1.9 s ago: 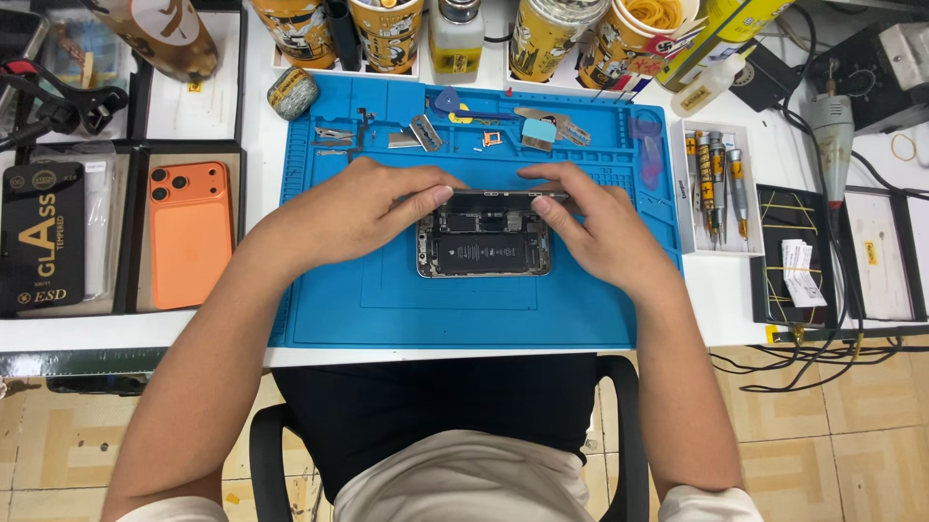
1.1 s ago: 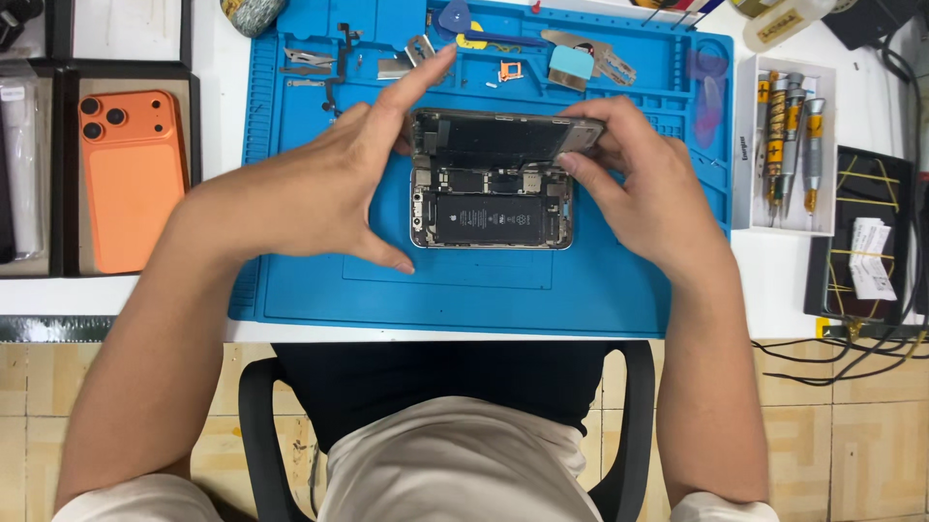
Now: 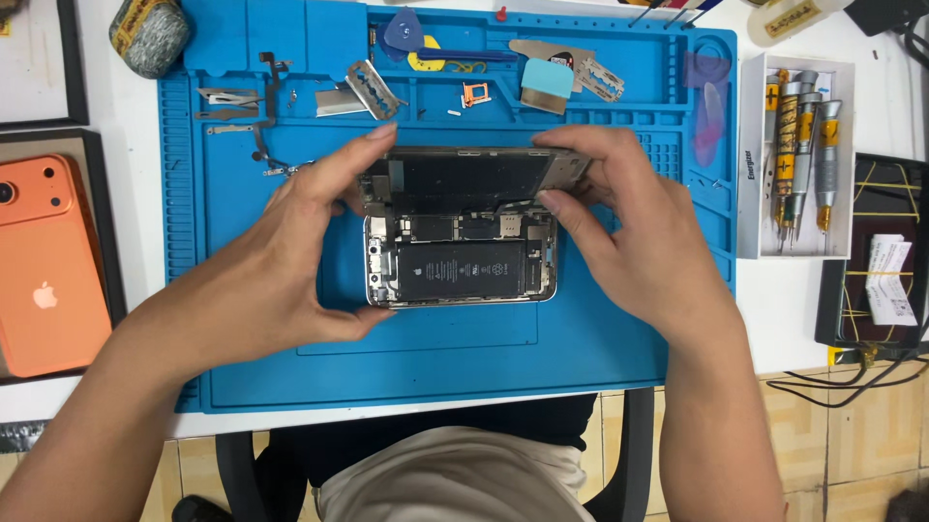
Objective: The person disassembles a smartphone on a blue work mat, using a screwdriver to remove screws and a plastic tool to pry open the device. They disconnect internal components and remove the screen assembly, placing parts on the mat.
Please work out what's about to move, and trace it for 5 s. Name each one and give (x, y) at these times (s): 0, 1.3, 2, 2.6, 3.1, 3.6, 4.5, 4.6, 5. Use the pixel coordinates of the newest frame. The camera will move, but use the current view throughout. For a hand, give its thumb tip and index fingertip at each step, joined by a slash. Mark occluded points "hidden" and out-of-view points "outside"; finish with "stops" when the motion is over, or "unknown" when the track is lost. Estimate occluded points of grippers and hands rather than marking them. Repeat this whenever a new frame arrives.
left hand: (389, 325)/(379, 146) (438, 316)/(473, 261) (467, 342)/(481, 291) (505, 335)/(494, 295) (484, 340)/(477, 300) (419, 174)/(430, 91) (411, 189)/(422, 179) (408, 188)/(422, 176) (410, 182)/(427, 171)
right hand: (547, 201)/(546, 142) (550, 200)/(547, 146) (550, 202)/(542, 147) (549, 204)/(543, 149) (549, 204)/(540, 152) (551, 202)/(544, 147) (855, 129)/(897, 77) outside (857, 209)/(848, 172)

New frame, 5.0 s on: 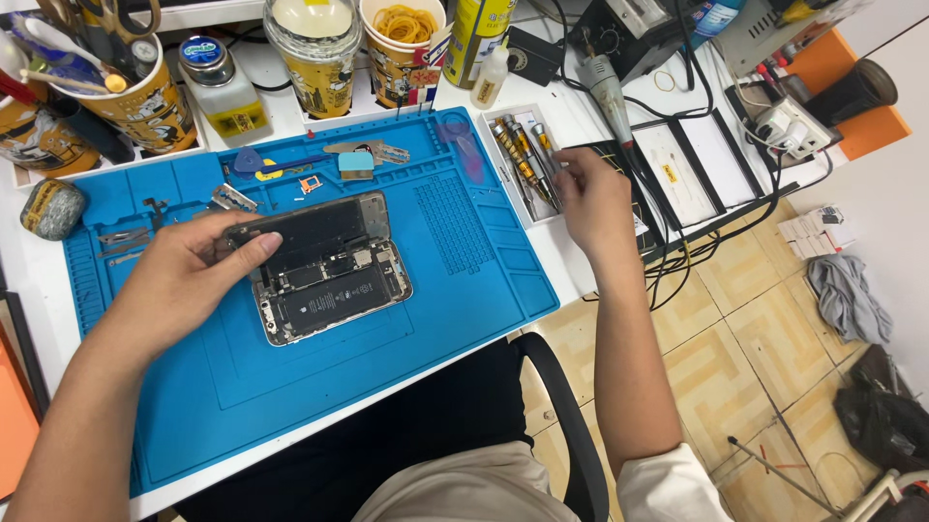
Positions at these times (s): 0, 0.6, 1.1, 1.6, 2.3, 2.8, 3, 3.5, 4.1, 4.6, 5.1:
opened smartphone: (322, 268) (318, 269) (316, 265) (318, 267) (306, 268) (296, 273) (294, 275) (291, 276) (291, 274) (315, 266) (323, 274)
right hand: (567, 175)/(553, 158) (522, 178)/(531, 161) (524, 164)/(530, 151) (526, 174)/(529, 151) (364, 281)/(340, 288) (343, 262)/(311, 280) (332, 256)/(305, 282) (308, 255)/(293, 270) (329, 261)/(322, 258) (495, 192)/(496, 178) (534, 172)/(533, 158)

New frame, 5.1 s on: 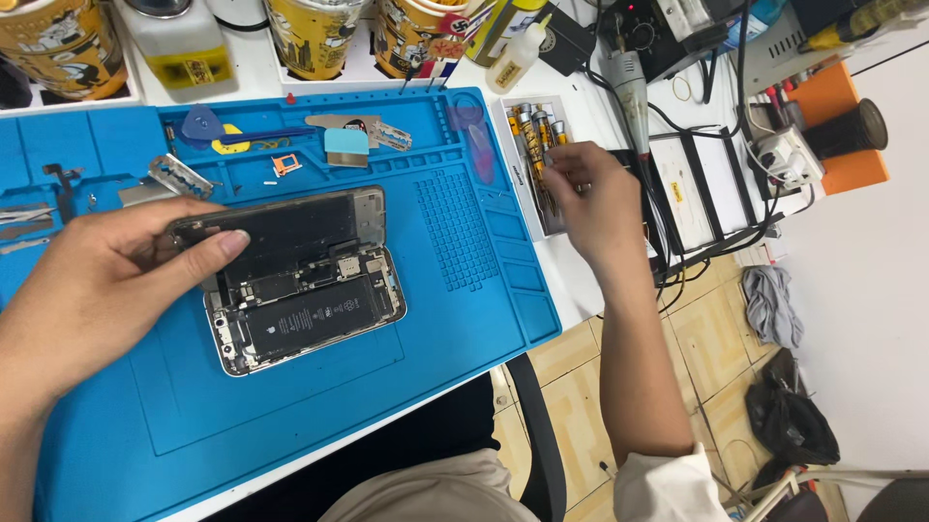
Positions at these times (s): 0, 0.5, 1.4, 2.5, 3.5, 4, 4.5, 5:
opened smartphone: (296, 280) (284, 274) (275, 259) (281, 291) (276, 265) stops
yellow and black patterned screwdriver: (533, 148) (570, 124) (400, 212) (531, 149) stops
silver screwdriver with yellow label and gold tip: (560, 135) (560, 135) (560, 135) (549, 146) (365, 238) (360, 235) (356, 246) (364, 246)
left hand: (235, 244)/(255, 234) (225, 242)/(251, 228) (234, 231)/(261, 236) (215, 260)/(207, 254) (224, 230)/(249, 227) stops
right hand: (550, 174)/(549, 157) (566, 149)/(575, 144) (405, 236)/(438, 171) (551, 164)/(555, 156) (361, 254)/(386, 222) (357, 251)/(379, 219) (356, 258)/(373, 237) (359, 258)/(382, 233)

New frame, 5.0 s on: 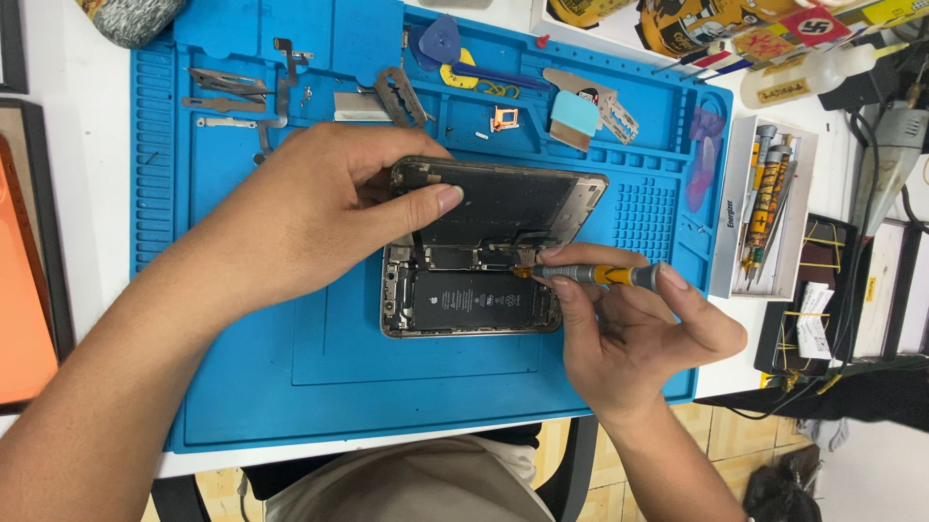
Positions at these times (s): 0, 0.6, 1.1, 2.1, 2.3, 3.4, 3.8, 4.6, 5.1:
silver screwdriver with yellow label and gold tip: (595, 274) (564, 304) (568, 296) (568, 282) (574, 275) (671, 298) (719, 324) (705, 297) (696, 295)
left hand: (451, 197)/(462, 196) (454, 197)/(463, 196) (456, 199)/(468, 197) (458, 197)/(464, 199) (453, 196)/(468, 188) (456, 196)/(460, 173) (446, 192)/(460, 194) (451, 196)/(466, 191) (447, 197)/(464, 187)
right hand: (567, 273)/(656, 289) (521, 300)/(611, 348) (549, 314)/(615, 327) (538, 298)/(616, 299) (539, 283)/(624, 287) (602, 289)/(797, 262) (700, 296)/(682, 271) (683, 267)/(666, 236) (680, 270)/(665, 246)

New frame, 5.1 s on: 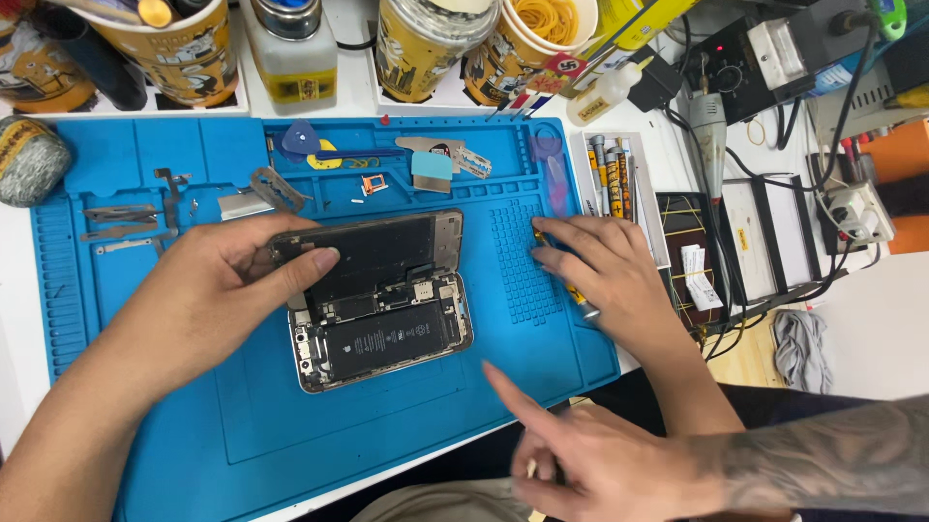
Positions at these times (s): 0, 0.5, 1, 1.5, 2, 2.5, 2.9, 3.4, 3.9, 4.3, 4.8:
opened smartphone: (377, 299) (379, 299) (377, 299) (367, 300) (364, 300) (361, 299) (359, 297) (361, 296) stops
silver screwdriver with yellow label and gold tip: (570, 284) (592, 265) (589, 240) (469, 276) (453, 277) (432, 305) (423, 301) (421, 310) (425, 306) (433, 295) (462, 273)
right hand: (551, 268)/(536, 252) (406, 460)/(404, 325) (357, 469)/(346, 335) (426, 373)/(434, 302) (434, 285)/(480, 256) (417, 307)/(454, 303) (422, 327)/(447, 305) (426, 337)/(439, 319) (415, 330)/(442, 309) (423, 312)/(449, 289) (438, 292)/(493, 249)

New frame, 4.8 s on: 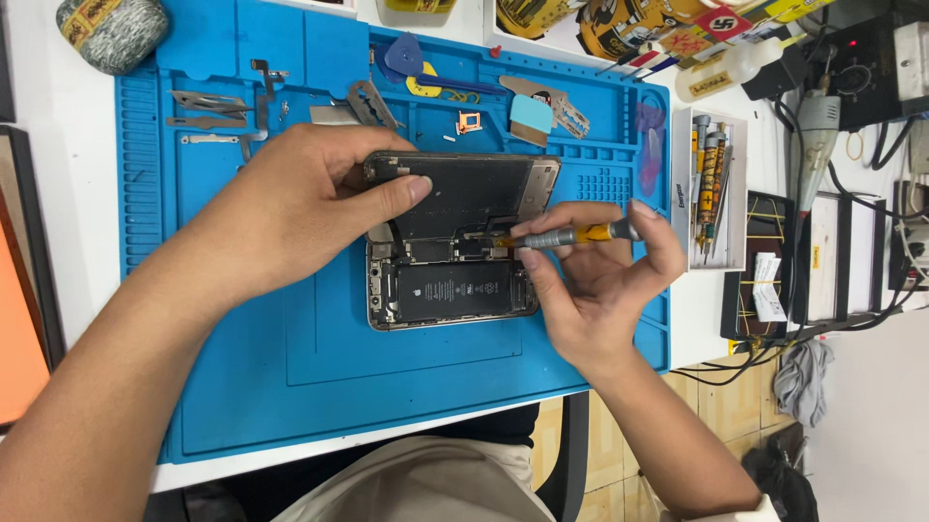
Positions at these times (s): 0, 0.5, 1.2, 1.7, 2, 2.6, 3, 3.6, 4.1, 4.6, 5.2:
silver screwdriver with yellow label and gold tip: (572, 235) (749, 200) (734, 169) (720, 147) (721, 148) (719, 156) (725, 146) (706, 151) (692, 200) (769, 222) (531, 251)
right hand: (531, 250)/(627, 214) (718, 192)/(683, 184) (705, 164)/(665, 173) (689, 152)/(654, 172) (695, 149)/(665, 174) (698, 155)/(668, 189) (698, 155)/(667, 189) (687, 165)/(672, 201) (679, 203)/(663, 236) (753, 221)/(702, 202) (497, 260)/(583, 239)

